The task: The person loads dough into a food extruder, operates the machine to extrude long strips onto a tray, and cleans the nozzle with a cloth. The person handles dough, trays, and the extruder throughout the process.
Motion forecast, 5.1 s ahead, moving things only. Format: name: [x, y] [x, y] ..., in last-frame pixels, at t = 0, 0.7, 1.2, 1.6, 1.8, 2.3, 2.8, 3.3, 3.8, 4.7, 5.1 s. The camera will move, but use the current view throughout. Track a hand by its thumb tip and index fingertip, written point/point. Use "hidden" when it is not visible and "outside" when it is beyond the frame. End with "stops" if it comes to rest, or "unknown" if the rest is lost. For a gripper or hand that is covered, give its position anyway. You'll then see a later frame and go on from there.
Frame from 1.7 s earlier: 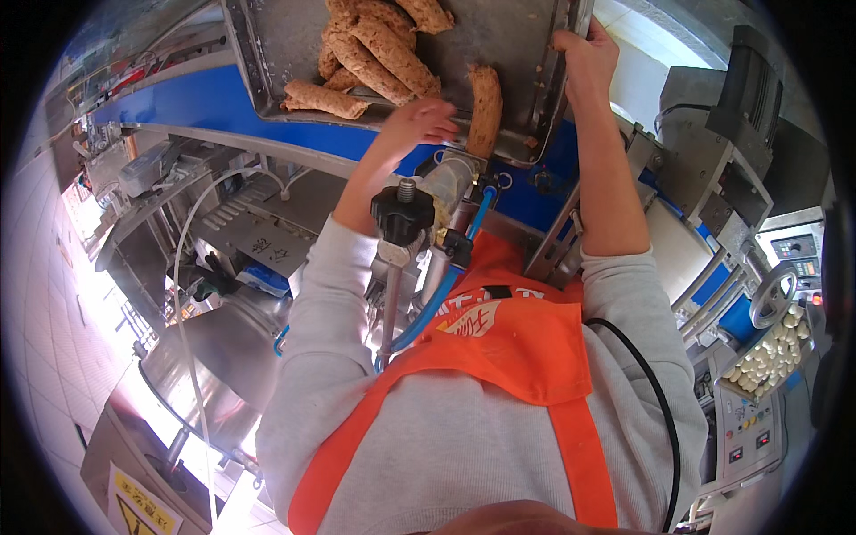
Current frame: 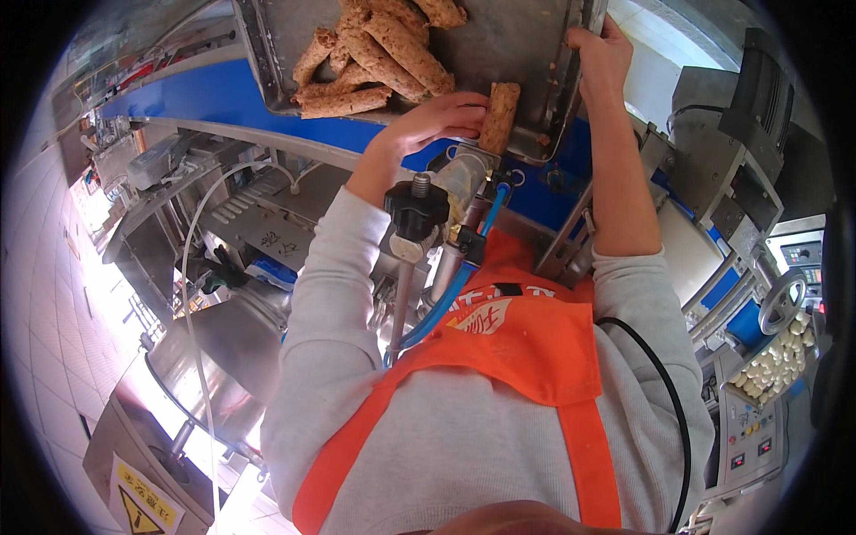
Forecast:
long extruded dough strip: [499, 118] [495, 97] [484, 78] [476, 69] [468, 62] [442, 54] [423, 53] [457, 54] [469, 49] [417, 23] [448, 32]
left hand: [477, 112]/[485, 103] [511, 90]/[509, 78] [494, 53]/[492, 44] [475, 27]/[477, 24] [460, 13]/[463, 9] outside outside [360, 27]/[358, 23] [531, 109]/[526, 87] [376, 6]/outside [351, 24]/[336, 10]

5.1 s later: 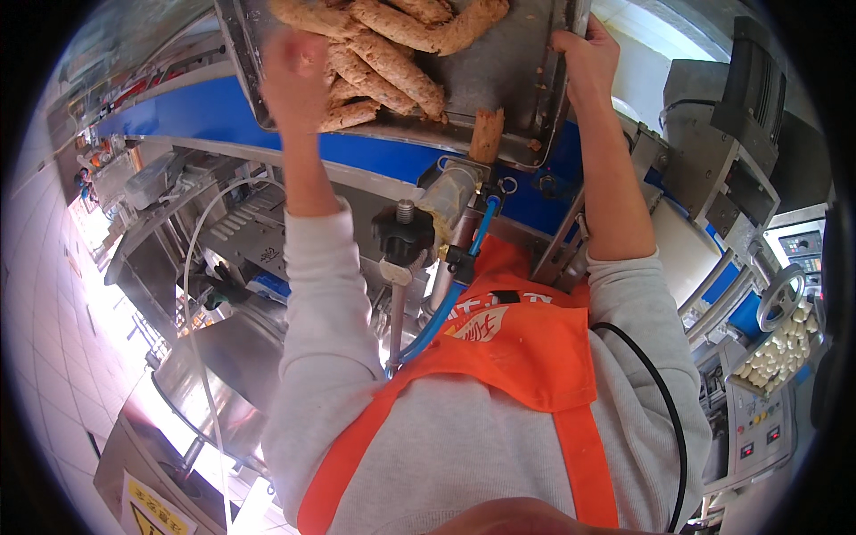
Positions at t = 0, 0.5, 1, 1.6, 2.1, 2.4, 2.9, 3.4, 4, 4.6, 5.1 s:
metal baking tray: [404, 64] [401, 72] [403, 74] [420, 41] outside outside outside [495, 482] [428, 433] [343, 391] [279, 332]
short extruded dough piece: [487, 134] [486, 127] [416, 108] [329, 97] stops
left hand: [329, 47]/[312, 34] [508, 143]/[502, 115] [421, 78]/[418, 61] [321, 129]/[335, 123] [262, 96]/[269, 87] [162, 150]/[168, 141] [265, 530]/[237, 513] [469, 505]/[460, 496] [430, 453]/[427, 447] [346, 406]/[345, 403] [264, 344]/[267, 343]
right hand: [558, 37]/[552, 10] [556, 36]/[549, 8] [555, 34]/[556, 13] [560, 26]/[560, 0] outside unknown

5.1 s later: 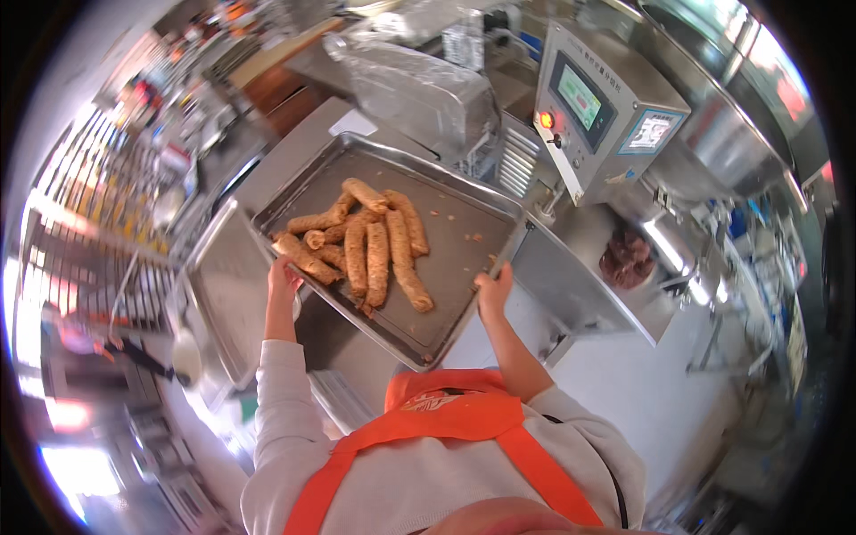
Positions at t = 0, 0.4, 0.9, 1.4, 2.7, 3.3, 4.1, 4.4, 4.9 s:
metal baking tray: [388, 243] [343, 207] [340, 185] [340, 185] [340, 185] [340, 185] hidden hidden hidden
lumpy dough scraps: hidden hidden hidden hidden hidden hidden [721, 186] [721, 186] [695, 194]
left hand: [283, 257]/[287, 260] [287, 217]/[293, 222] [390, 211]/[395, 186] [401, 178]/[410, 160] [566, 386]/[575, 380] [672, 397]/[672, 394] [763, 292]/[755, 290] [776, 249]/[768, 246] [773, 219]/[762, 220]
right hand: [474, 277]/[483, 264] [396, 248]/[408, 239] [529, 115]/[548, 108] [526, 122]/[547, 112] [604, 389]/[609, 374] [673, 412]/[673, 406] [796, 255]/[793, 244] [727, 187]/[723, 180] [700, 192]/[693, 181]

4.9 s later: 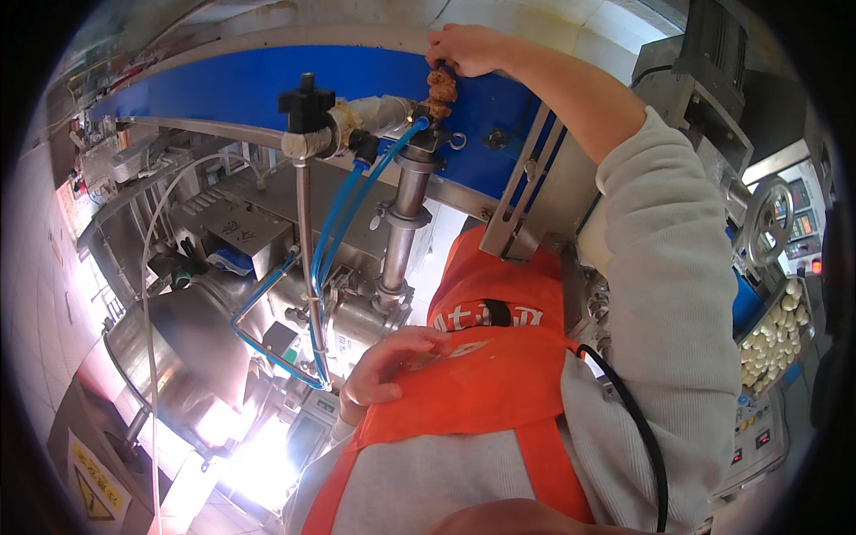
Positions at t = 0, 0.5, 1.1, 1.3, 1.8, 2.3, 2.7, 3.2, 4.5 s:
lumpy dough scraps: [441, 88] [441, 100] [446, 97] [450, 97] [451, 102] [463, 91] [457, 91] [458, 85] [484, 86]
left hand: [397, 397]/[426, 345] [395, 377]/[430, 317] [398, 362]/[431, 307] [400, 358]/[433, 304] [406, 356]/[435, 303] [413, 356]/[439, 303] [415, 353]/[441, 300] unknown
right hand: [463, 68]/[424, 63] [463, 87]/[433, 87] [464, 89]/[431, 81] [474, 94]/[440, 89] [476, 95]/[456, 89] [496, 98]/[447, 78] [477, 95]/[452, 71] [488, 86]/[453, 70] [498, 81]/[463, 63]

